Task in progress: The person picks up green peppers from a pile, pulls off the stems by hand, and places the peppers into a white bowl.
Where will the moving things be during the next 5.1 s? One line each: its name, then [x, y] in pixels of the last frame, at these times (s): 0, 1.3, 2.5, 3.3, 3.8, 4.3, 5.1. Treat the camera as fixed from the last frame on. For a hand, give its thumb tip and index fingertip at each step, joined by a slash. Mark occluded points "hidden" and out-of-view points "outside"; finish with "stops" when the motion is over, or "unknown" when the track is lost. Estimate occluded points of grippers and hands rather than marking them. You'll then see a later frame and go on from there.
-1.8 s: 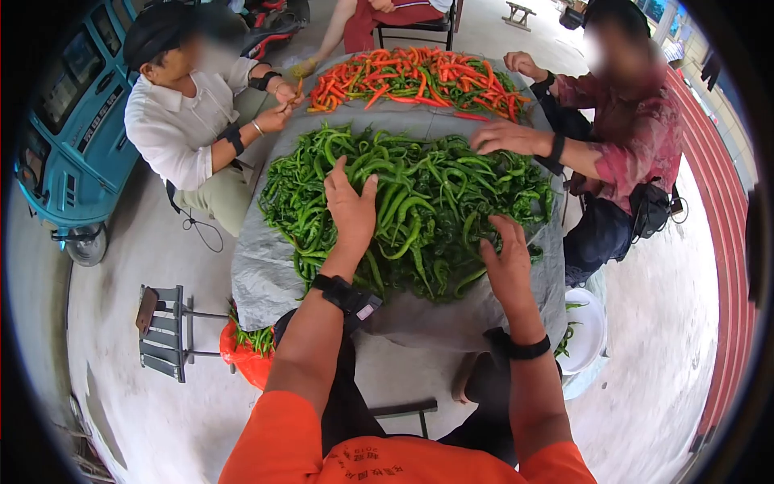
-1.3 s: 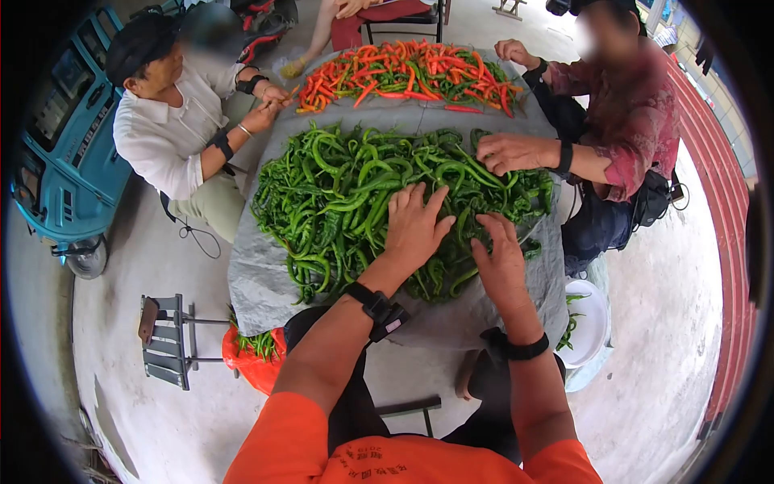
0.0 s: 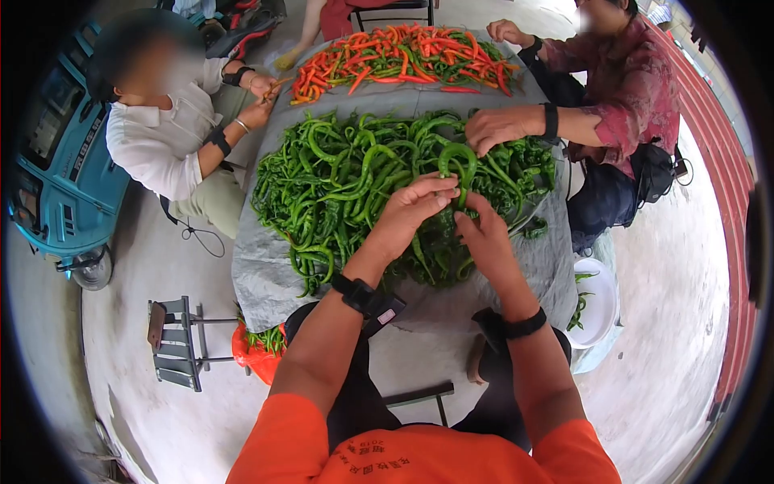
curled green pepper: [457, 152] [508, 179] hidden hidden hidden hidden hidden
long curved green pepper: hidden hidden hidden hidden hidden [456, 159] [409, 173]
long slender green pepper: hidden hidden hidden hidden hidden [461, 139] [466, 161]
left hand: [443, 196]/[454, 181] [430, 190]/[441, 170] [431, 198]/[427, 182] [431, 220]/[438, 204] [434, 221]/[441, 207] [437, 202]/[441, 188] [423, 185]/[430, 194]
right hand: [457, 217]/[461, 200] [517, 185]/[516, 183] [486, 199]/[493, 185] [490, 174]/[494, 162] [485, 174]/[486, 166] [495, 179]/[485, 178] [484, 190]/[467, 190]

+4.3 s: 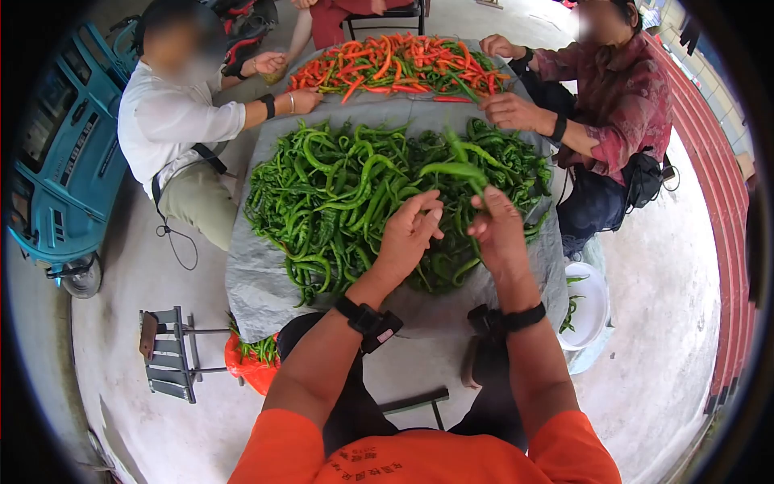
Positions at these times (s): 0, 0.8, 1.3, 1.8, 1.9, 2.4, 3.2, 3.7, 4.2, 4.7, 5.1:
long curved green pepper: [452, 169] [407, 184] [367, 175] stops
long slender green pepper: [458, 150] [465, 171] [424, 181] [453, 232] [454, 230] [467, 235] [467, 209] [436, 212] [411, 199] [428, 176] [428, 176]
left hand: [436, 212]/[439, 198] [422, 196]/[428, 205] [432, 214]/[416, 228] [451, 251]/[437, 259] [448, 236]/[452, 251] [445, 236]/[444, 247] [399, 205]/[409, 224] [361, 190]/[367, 195] [346, 180]/[355, 166] [396, 196]/[403, 186] [406, 205]/[413, 195]
right hand: [491, 190]/[482, 189] [480, 200]/[464, 200] [469, 195]/[445, 199] [461, 201]/[449, 194] [457, 204]/[444, 198] [463, 201]/[450, 198] [500, 195]/[494, 193] [471, 216]/[463, 211] [447, 238]/[449, 215] [468, 218]/[465, 211] [506, 208]/[519, 186]

